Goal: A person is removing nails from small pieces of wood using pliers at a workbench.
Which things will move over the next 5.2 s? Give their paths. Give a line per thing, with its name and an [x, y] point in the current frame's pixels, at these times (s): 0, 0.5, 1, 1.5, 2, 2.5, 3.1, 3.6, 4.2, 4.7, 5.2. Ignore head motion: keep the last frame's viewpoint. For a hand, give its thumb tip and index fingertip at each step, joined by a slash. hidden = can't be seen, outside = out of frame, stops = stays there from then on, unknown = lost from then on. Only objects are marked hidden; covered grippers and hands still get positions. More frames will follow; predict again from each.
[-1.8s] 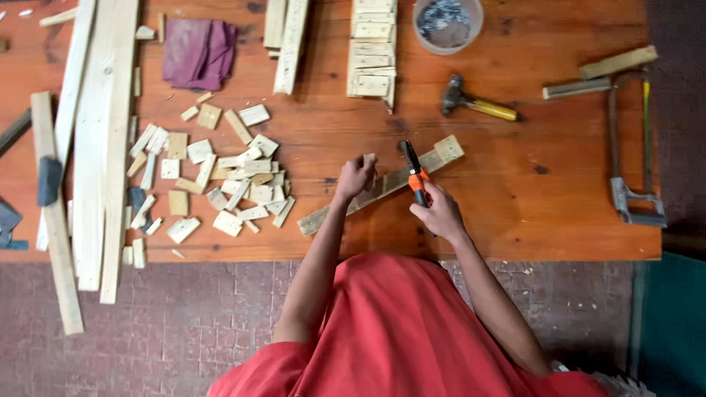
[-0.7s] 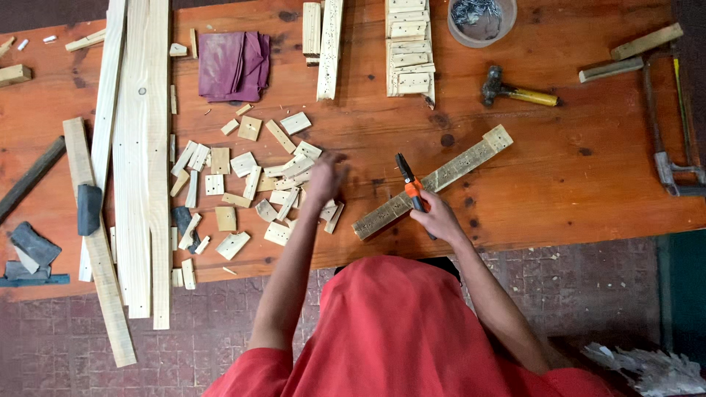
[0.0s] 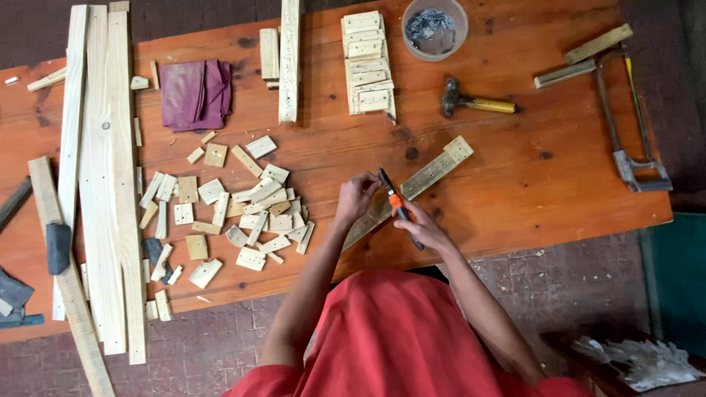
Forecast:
orange and black pliers: [396, 201] [442, 160] [467, 123] [474, 120] [477, 148] [468, 181] [449, 192] [448, 183] [442, 179] [445, 177] [452, 153]
long weathered wooden strip: [408, 191] [408, 191] [408, 191] [408, 191] [393, 203] [373, 216] stops
small metal nail: [378, 179] [407, 140] [423, 63] [427, 49] hidden hidden hidden hidden hidden hidden hidden
left hand: [382, 183]/[379, 181] [409, 141]/[406, 144] [427, 62]/[422, 66] [430, 48]/[428, 51] [456, 162]/[437, 148] [428, 197]/[417, 180] [418, 203]/[407, 182] [428, 172]/[412, 175] [427, 171]/[414, 174] [426, 172]/[411, 174] [437, 190]/[421, 166]
right hand: [394, 223]/[393, 208] [439, 175]/[436, 169] [465, 136]/[461, 129] [473, 133]/[469, 130] [475, 162]/[475, 158] [459, 207]/[467, 194] [451, 220]/[453, 200] [448, 211]/[452, 195] [442, 205]/[446, 187] [446, 204]/[448, 185] [450, 173]/[449, 164]

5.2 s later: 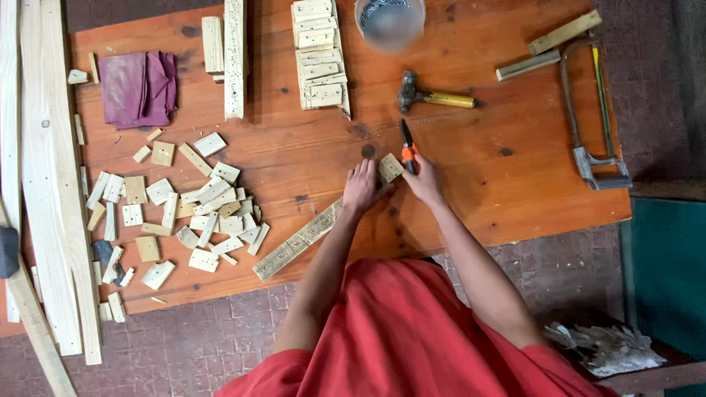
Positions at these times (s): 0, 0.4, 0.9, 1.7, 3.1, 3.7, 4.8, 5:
left hand: [392, 189]/[377, 165] [389, 198]/[372, 174] [381, 204]/[372, 181] [376, 197]/[366, 178] [386, 170]/[379, 172] [383, 169]/[380, 167] [379, 139]/[393, 149] [384, 137]/[397, 152]
right hand: [404, 172]/[404, 163] [409, 168]/[416, 162] [412, 161]/[422, 158] [359, 147]/[360, 153] [396, 149]/[399, 161] [395, 149]/[395, 159] [381, 172]/[381, 169] [380, 171]/[386, 175]

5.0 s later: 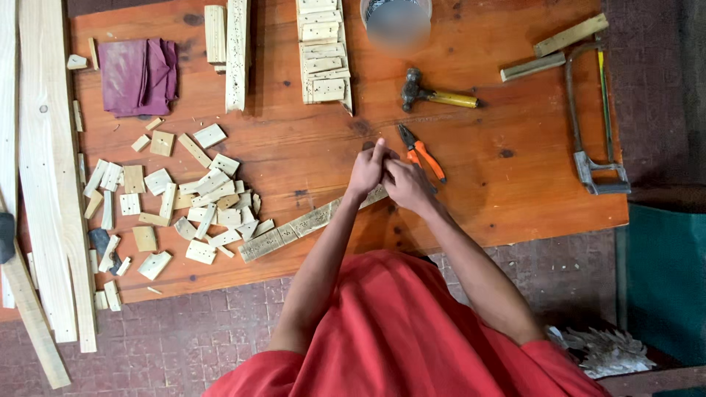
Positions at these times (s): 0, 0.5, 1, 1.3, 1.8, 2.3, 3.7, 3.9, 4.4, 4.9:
orange and black pliers: [418, 149] [418, 149] [416, 151] [419, 150] [393, 178] [384, 180] [426, 163] [416, 165] [405, 171] [405, 177]
small square wooden block: [386, 165] [386, 157] [381, 172] [376, 167] [368, 163] [366, 165] [361, 158] [369, 153] [369, 154] [356, 155]
small metal nail: hidden hidden hidden hidden hidden hidden [410, 133] [396, 139] [386, 147] [374, 145]
left hand: [387, 139]/[399, 153] [381, 130]/[399, 139] [369, 148]/[393, 155] [360, 148]/[386, 148] [351, 145]/[379, 147] [350, 147]/[378, 147] [354, 135]/[370, 142] [385, 148]/[388, 141] [384, 151]/[384, 148] [371, 149]/[371, 146]
right hand: [382, 172]/[388, 176] [386, 162]/[390, 168] [416, 180]/[425, 166] [419, 173]/[417, 170] [395, 216]/[401, 200] [390, 215]/[392, 196] [421, 192]/[422, 176] [413, 195]/[413, 179] [405, 197]/[413, 169] [397, 203]/[406, 188]

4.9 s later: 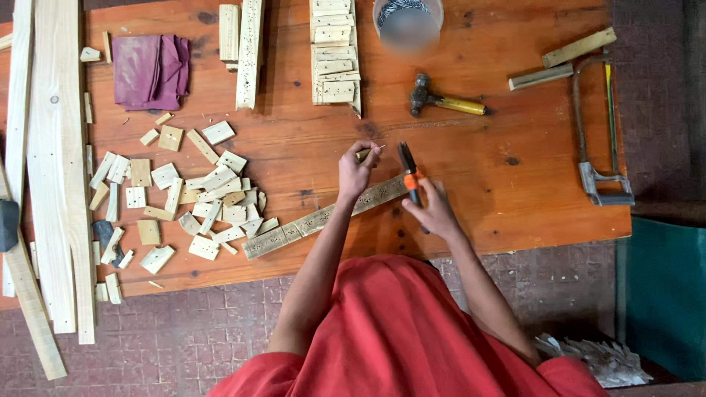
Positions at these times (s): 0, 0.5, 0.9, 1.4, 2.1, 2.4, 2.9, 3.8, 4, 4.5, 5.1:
orange and black pliers: [411, 180] [399, 173] [401, 181] [401, 181] [401, 181] [401, 181] [401, 181] [401, 181] [401, 181] [401, 181] [399, 171]
small square wooden block: [363, 156] [364, 167] [374, 166] [371, 147] [371, 142] [375, 136] [365, 155] [231, 194] stops
small metal nail: [382, 147] [379, 159] [396, 159] [406, 97] [410, 45] hidden hidden hidden hidden hidden hidden
left hand: [379, 150]/[378, 147] [378, 160]/[379, 160] [392, 161]/[392, 161] [385, 136]/[386, 138] [382, 130]/[387, 133] [373, 114]/[385, 125] [343, 133]/[367, 132] [190, 199]/[214, 202] [197, 194]/[219, 200] [295, 175]/[302, 186] [368, 212]/[359, 185]
right hand: [403, 205]/[411, 190] [397, 198]/[405, 182] [400, 163]/[404, 154] [411, 97]/[412, 94] [410, 47]/[410, 43] [386, 112]/[385, 103] [375, 168]/[367, 142] [239, 207]/[233, 185] [238, 209]/[234, 183] [338, 189]/[346, 178] [393, 194]/[404, 178]

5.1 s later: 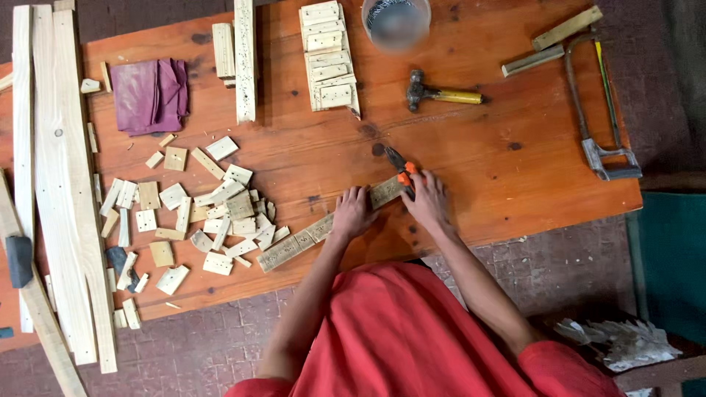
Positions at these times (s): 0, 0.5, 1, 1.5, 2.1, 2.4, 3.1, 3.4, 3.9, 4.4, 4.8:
orange and black pliers: [406, 171] [406, 169] [367, 168] [341, 160] [319, 131] [313, 96] [343, 67] [350, 62] [360, 83] [377, 149] [380, 184]
long weathered wooden strip: [332, 222] [331, 223] [328, 206] [326, 198] [309, 169] [298, 132] [291, 100] stops
stack of nailed pale wood pieces: [329, 57] [329, 57] [329, 57] [329, 57] [329, 57] [329, 57] [329, 57] [327, 57] [336, 78] [351, 140] [358, 170]
left hand: [380, 214]/[368, 188] [370, 213]/[363, 189] [349, 195]/[322, 174] [338, 205]/[318, 185] [319, 161]/[293, 145] [307, 122]/[281, 108] [300, 89]/[271, 69] [323, 81]/[305, 61] [341, 104]/[318, 88] [348, 168]/[329, 154] [352, 196]/[332, 181]
right hand: [402, 193]/[411, 177] [403, 189]/[410, 176] [366, 189]/[373, 175] [342, 177]/[348, 166] [319, 150]/[325, 138] [312, 115]/[318, 104] [342, 87]/[348, 76] [347, 81]/[354, 70] [357, 98]/[363, 90] [375, 165]/[381, 156] [379, 200]/[385, 188]

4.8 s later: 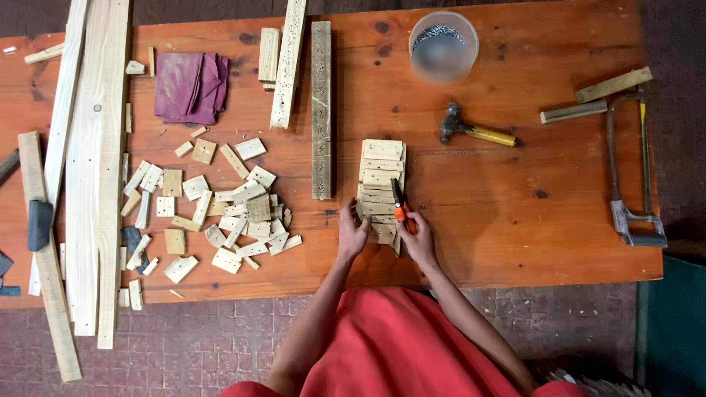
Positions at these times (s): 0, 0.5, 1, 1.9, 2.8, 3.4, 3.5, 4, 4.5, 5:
orange and black pliers: [400, 210] [406, 183] [385, 158] [381, 156] [384, 162] [392, 174] [405, 165] [451, 132] [447, 145] [419, 163]
small metal nail: hidden hidden hidden hidden hidden [368, 141] [378, 134] [424, 73] hidden hidden
left hand: [371, 217]/[353, 198] [380, 195]/[363, 172] [390, 200]/[371, 171] [388, 200]/[371, 171] [378, 159]/[376, 147] [363, 141]/[367, 142] [375, 132]/[376, 132] [424, 76]/[422, 76] [419, 77]/[420, 78] [391, 169]/[387, 149]
right hand: [397, 226]/[405, 214] [399, 199]/[405, 187] [390, 179]/[391, 165] [386, 174]/[387, 163] [391, 179]/[390, 168] [388, 194]/[394, 169] [399, 185]/[403, 163] [437, 153]/[450, 136] [443, 168]/[448, 145] [425, 194]/[421, 167]

